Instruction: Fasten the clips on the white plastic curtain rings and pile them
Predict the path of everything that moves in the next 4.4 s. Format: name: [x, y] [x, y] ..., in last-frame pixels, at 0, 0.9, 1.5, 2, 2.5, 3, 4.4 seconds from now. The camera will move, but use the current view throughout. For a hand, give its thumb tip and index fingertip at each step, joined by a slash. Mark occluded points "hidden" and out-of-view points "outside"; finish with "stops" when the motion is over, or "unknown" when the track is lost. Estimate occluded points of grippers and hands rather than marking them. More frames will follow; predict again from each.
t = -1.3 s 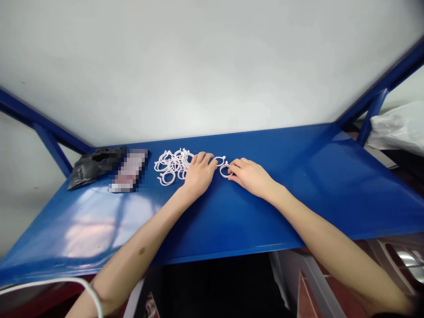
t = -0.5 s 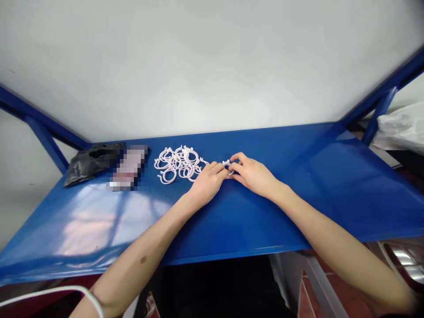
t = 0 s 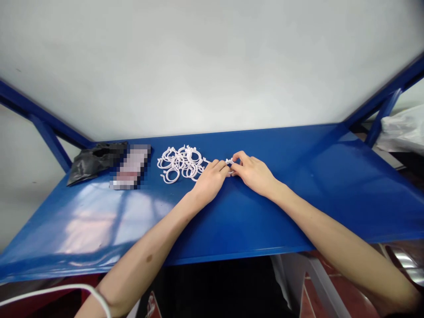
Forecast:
heap of white curtain rings: [181, 163] [181, 163] [185, 163] [188, 163] [192, 163] [191, 164] [198, 169]
left hand: [229, 172]/[228, 176] [226, 172]/[223, 179] [187, 174]/[188, 171] [186, 169]/[177, 152] [205, 178]/[194, 154] [202, 168]/[199, 148] [204, 169]/[199, 151]
right hand: [233, 169]/[233, 170] [233, 170]/[233, 175] [229, 176]/[223, 167] [226, 181]/[223, 175] [226, 182]/[222, 177] [226, 183]/[222, 177] [227, 182]/[223, 173]

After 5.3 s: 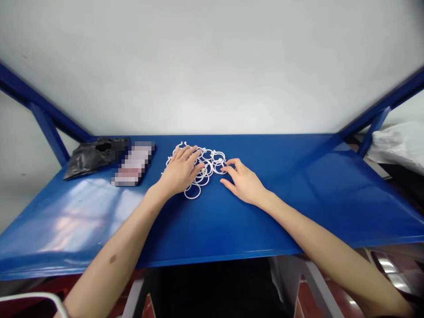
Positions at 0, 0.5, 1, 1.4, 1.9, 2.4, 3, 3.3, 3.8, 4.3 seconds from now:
white plastic curtain ring: [221, 167] [222, 171] [221, 171] [223, 176] [223, 183] [257, 164] [260, 163] stops
white plastic curtain ring: hidden hidden hidden hidden [223, 171] [224, 174] [227, 175] [222, 180] [237, 167] hidden
white plastic curtain ring: [219, 159] [219, 159] [219, 159] [219, 159] [219, 159] [219, 159] [219, 159] [219, 159] [219, 159] [226, 168]
left hand: [204, 165]/[203, 150] [210, 178]/[214, 159] [214, 167]/[215, 165] [220, 172]/[219, 175] [218, 178]/[222, 182] [220, 179]/[221, 180] [218, 172]/[219, 168] [217, 173]/[221, 176] [223, 176]/[224, 165] [219, 175]/[224, 177]
right hand: [223, 180]/[222, 171] [226, 177]/[227, 176] [226, 178]/[222, 166] [227, 176]/[224, 173] [227, 184]/[223, 185] [258, 153]/[255, 155] [232, 174]/[231, 172] [227, 181]/[225, 183] [238, 164]/[235, 162] [234, 167]/[231, 162]

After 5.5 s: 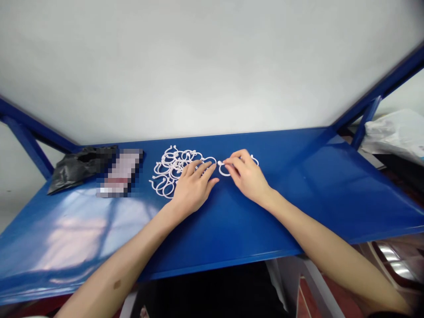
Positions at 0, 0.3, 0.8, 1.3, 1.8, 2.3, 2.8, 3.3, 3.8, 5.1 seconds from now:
white plastic curtain ring: [225, 169] [242, 161] [236, 162] stops
white plastic curtain ring: [209, 163] [212, 171] [222, 177] [218, 184] [213, 185] [211, 187] [250, 165] [248, 168] stops
white plastic curtain ring: hidden hidden hidden hidden hidden hidden hidden [213, 173] [217, 170] [241, 159]
left hand: [216, 178]/[216, 167] [212, 180]/[219, 176] [217, 187]/[224, 188] [211, 179]/[213, 183] [208, 181]/[212, 182] [207, 183]/[213, 185] [197, 172]/[197, 170] [211, 181]/[212, 183] [208, 179]/[209, 176] [202, 181]/[200, 172]
right hand: [228, 166]/[223, 164] [245, 156]/[243, 153] [224, 171]/[221, 171] [220, 181]/[219, 184] [218, 183]/[216, 186] [219, 189]/[214, 194] [246, 155]/[244, 150] [213, 187]/[207, 173] [221, 175]/[218, 167] [242, 156]/[238, 150]

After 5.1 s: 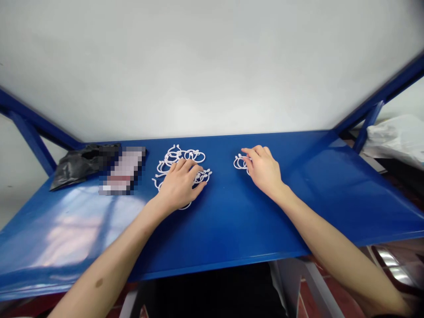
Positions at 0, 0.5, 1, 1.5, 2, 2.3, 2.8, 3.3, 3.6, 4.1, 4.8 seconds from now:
white plastic curtain ring: [243, 160] [237, 160] [233, 158] stops
white plastic curtain ring: hidden [198, 174] [216, 175] [216, 183] [239, 162] [243, 161] [241, 163] [241, 163] [241, 163] hidden hidden
white plastic curtain ring: hidden hidden hidden hidden [202, 177] [201, 175] [218, 174] [216, 181] [216, 187] [237, 163] [238, 163]
white plastic curtain ring: hidden hidden hidden hidden hidden hidden hidden hidden hidden [204, 184] [210, 177]
left hand: [204, 181]/[202, 172] [200, 172]/[198, 175] [209, 171]/[209, 171] [211, 181]/[215, 182] [204, 173]/[205, 168] [207, 179]/[205, 178] [211, 176]/[213, 176] [212, 178]/[214, 180] [210, 182]/[213, 187] [213, 187]/[210, 178] [207, 174]/[212, 170]
right hand: [244, 157]/[241, 151] [242, 159]/[236, 156] [221, 179]/[219, 169] [222, 185]/[215, 183] [241, 157]/[234, 154] [240, 158]/[238, 150] [221, 176]/[219, 177] [219, 183]/[219, 181] [221, 189]/[217, 190] [240, 158]/[236, 157] [228, 172]/[224, 166]

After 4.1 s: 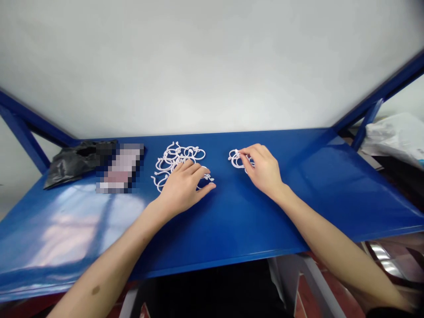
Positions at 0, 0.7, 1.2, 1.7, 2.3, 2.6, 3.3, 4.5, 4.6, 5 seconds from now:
white plastic curtain ring: [205, 181] [212, 174] [217, 182] [230, 167] [242, 161] [240, 160] [240, 160] hidden hidden hidden
white plastic curtain ring: hidden hidden [206, 172] [206, 172] [206, 168] [215, 175] [217, 184] [235, 167] stops
white plastic curtain ring: hidden hidden hidden hidden hidden hidden hidden [181, 163] [191, 163] [215, 175]
left hand: [214, 184]/[210, 176] [208, 172]/[213, 167] [214, 179]/[219, 178] [216, 181]/[217, 170] [207, 174]/[208, 175] [212, 177]/[214, 177] [212, 180]/[218, 182] [177, 159]/[181, 156] [185, 161]/[188, 156] [209, 172]/[210, 163]
right hand: [241, 155]/[237, 154] [229, 169]/[226, 163] [221, 182]/[219, 182] [232, 161]/[229, 162] [244, 149]/[244, 147] [223, 177]/[219, 171] [221, 186]/[218, 187] [229, 168]/[225, 155] [224, 175]/[220, 160] [222, 178]/[215, 169]

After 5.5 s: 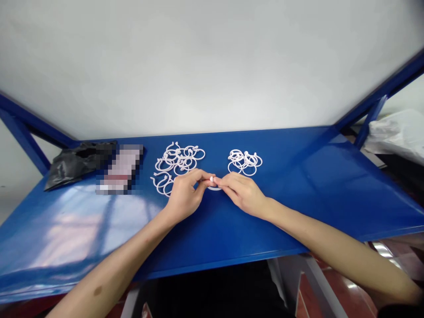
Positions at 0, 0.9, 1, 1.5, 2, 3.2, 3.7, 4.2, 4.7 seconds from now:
white plastic curtain ring: [214, 183] [244, 159] stops
white plastic curtain ring: hidden [193, 159] [200, 161] [218, 174] [216, 178] [240, 157] stops
white plastic curtain ring: hidden hidden hidden hidden hidden [201, 165] [219, 172] [214, 182] [218, 176]
left hand: [211, 178]/[214, 182] [196, 167]/[195, 168] [201, 169]/[200, 170] [213, 181]/[214, 180] [214, 176]/[212, 175] [199, 169]/[200, 171] [211, 179]/[215, 172] [211, 179]/[213, 180] [210, 176]/[210, 168]
right hand: [222, 186]/[212, 184] [240, 154]/[239, 148] [233, 162]/[231, 154] [225, 176]/[222, 167] [221, 180]/[222, 182] [227, 168]/[225, 160] [225, 171]/[223, 166] [221, 187]/[215, 185] [223, 176]/[216, 176]

